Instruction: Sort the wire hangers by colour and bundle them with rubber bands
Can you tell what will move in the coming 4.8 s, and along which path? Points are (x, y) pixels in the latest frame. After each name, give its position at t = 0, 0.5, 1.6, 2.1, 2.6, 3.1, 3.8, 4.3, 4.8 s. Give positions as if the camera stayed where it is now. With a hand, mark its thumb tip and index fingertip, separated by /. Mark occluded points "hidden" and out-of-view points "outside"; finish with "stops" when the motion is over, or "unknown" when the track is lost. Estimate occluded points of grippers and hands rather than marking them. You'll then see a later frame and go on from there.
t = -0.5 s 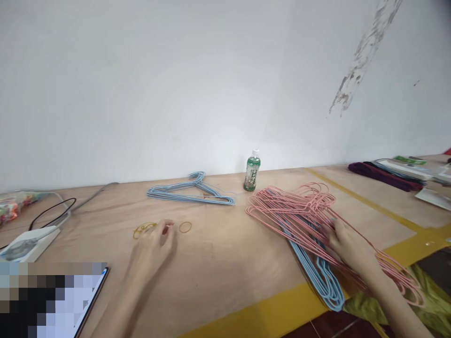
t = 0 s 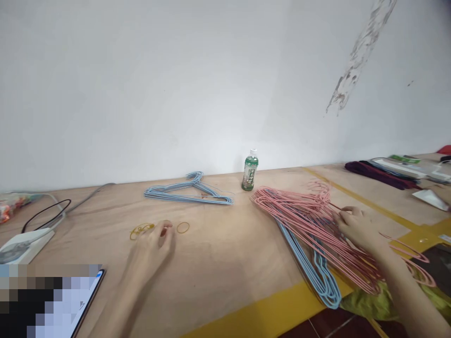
bunch of pink hangers: (314, 225) hidden (309, 226) (321, 210) (239, 203) (188, 185) (196, 188) stops
bunch of pink hangers: hidden hidden hidden hidden hidden (293, 222) (300, 224) (304, 225) (272, 197)
left hand: (172, 230)/(172, 228) (172, 230)/(172, 229) (171, 230)/(172, 229) (171, 230)/(172, 230) (160, 227)/(161, 230) (155, 233)/(158, 238) (171, 235)/(171, 240) (171, 234)/(171, 239) (177, 234)/(178, 230)

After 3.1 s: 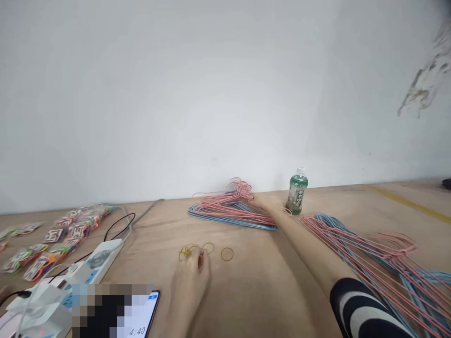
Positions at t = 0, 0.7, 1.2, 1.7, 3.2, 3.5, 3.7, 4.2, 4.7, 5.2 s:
bunch of pink hangers: (233, 205) (255, 216) stops
bunch of pink hangers: (381, 268) (390, 271) (396, 273) (343, 229) (245, 241) (245, 241) (245, 241) (248, 238) (245, 230) (245, 235)
large bunch of blue hangers: (384, 272) (384, 272) (384, 272) (384, 272) hidden (408, 294) (374, 263) (368, 264) stops
left hand: (204, 255)/(206, 261) (220, 260)/(219, 265) (220, 259)/(219, 264) (224, 258)/(224, 253) (227, 262)/(225, 259) (234, 266)/(234, 261) (235, 266)/(235, 260) (233, 263)/(234, 252) (230, 262)/(229, 245) (237, 271)/(237, 255)

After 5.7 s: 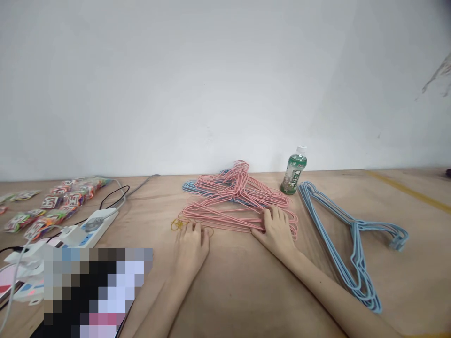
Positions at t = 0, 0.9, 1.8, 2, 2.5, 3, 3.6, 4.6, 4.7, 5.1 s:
bunch of pink hangers: (236, 211) (237, 217) (236, 221) (236, 221) (236, 223) (237, 225) (239, 231) stops
left hand: (206, 230)/(204, 231) (224, 243)/(231, 231) (207, 224)/(209, 219) (209, 225)/(212, 220) (213, 227)/(213, 213) (211, 227)/(214, 214) (211, 228)/(214, 216) (212, 228)/(210, 206) (210, 227)/(209, 207) (207, 225)/(211, 217)
right hand: (254, 225)/(261, 214) (243, 236)/(250, 213) (248, 233)/(247, 223) (259, 218)/(254, 219) (259, 218)/(255, 222) (257, 219)/(252, 228) (254, 221)/(253, 234) (261, 221)/(247, 231) (260, 222)/(248, 236) (256, 231)/(250, 227)

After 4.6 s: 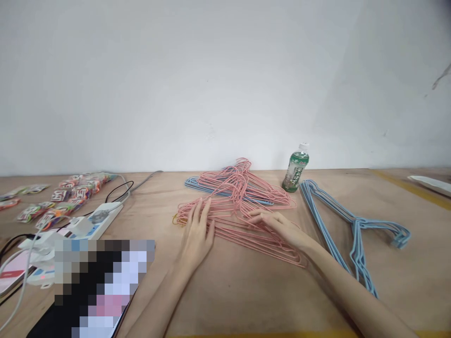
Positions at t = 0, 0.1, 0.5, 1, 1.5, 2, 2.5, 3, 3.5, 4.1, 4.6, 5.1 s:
bunch of pink hangers: (238, 224) (238, 225) (237, 225) (237, 228) (234, 236) (235, 232) (233, 230) (228, 227) (235, 238) (232, 235) (232, 235) (227, 225)
left hand: (212, 222)/(211, 201) (210, 221)/(210, 202) (208, 220)/(212, 211) (206, 226)/(218, 212) (205, 222)/(206, 224) (212, 222)/(210, 227) (209, 225)/(212, 224) (209, 219)/(204, 227) (219, 236)/(214, 239) (216, 231)/(212, 234) (215, 232)/(213, 234) (207, 215)/(192, 203)
right hand: (260, 216)/(247, 225) (259, 217)/(248, 230) (255, 225)/(250, 222) (251, 230)/(251, 237) (263, 239)/(252, 242) (269, 209)/(259, 237) (263, 216)/(253, 232) (270, 214)/(261, 217) (271, 211)/(271, 221) (276, 204)/(281, 215) (268, 212)/(278, 223) (269, 211)/(273, 222)

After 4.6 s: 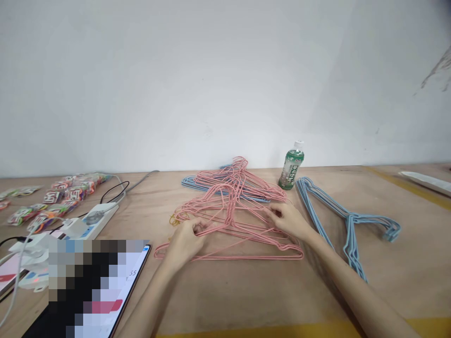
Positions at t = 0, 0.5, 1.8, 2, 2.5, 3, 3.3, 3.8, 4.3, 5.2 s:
bunch of pink hangers: (229, 233) (224, 223) (223, 228) (223, 228) (224, 227) (230, 231) (228, 233) (223, 237) (228, 246) (228, 248)
left hand: (212, 231)/(210, 232) (204, 213)/(188, 202) (198, 215)/(196, 221) (198, 218)/(196, 219) (198, 217)/(193, 208) (207, 226)/(211, 208) (196, 236)/(211, 215) (189, 235)/(207, 215) (194, 238)/(209, 208) (205, 229)/(206, 231)
right hand: (264, 209)/(274, 220) (265, 208)/(269, 219) (262, 218)/(267, 224) (263, 212)/(265, 217) (262, 213)/(265, 220) (259, 218)/(263, 226) (263, 223)/(264, 230) (273, 216)/(274, 221) (269, 222)/(270, 227) (262, 218)/(265, 217)

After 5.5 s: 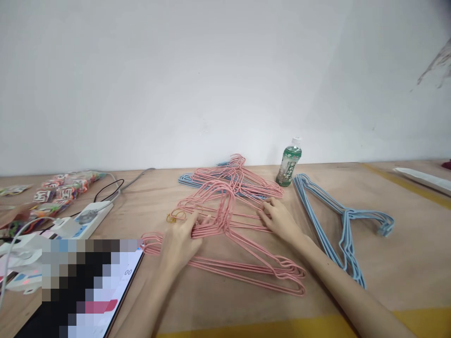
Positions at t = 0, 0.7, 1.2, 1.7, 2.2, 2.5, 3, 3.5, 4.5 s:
bunch of pink hangers: (224, 244) (217, 227) (219, 232) (219, 234) (226, 238) (227, 242) (227, 241) (227, 238) (234, 252)
left hand: (204, 223)/(201, 227) (199, 216)/(194, 214) (191, 233)/(203, 213) (192, 236)/(204, 215) (204, 241)/(218, 227) (205, 246)/(216, 230) (201, 245)/(213, 224) (205, 240)/(207, 217) (212, 254)/(215, 224)
right hand: (260, 210)/(262, 212) (264, 207)/(266, 210) (255, 228)/(257, 216) (252, 221)/(252, 220) (247, 229)/(246, 238) (263, 210)/(266, 210) (264, 205)/(265, 210) (266, 221)/(268, 223) (266, 230)/(266, 237)

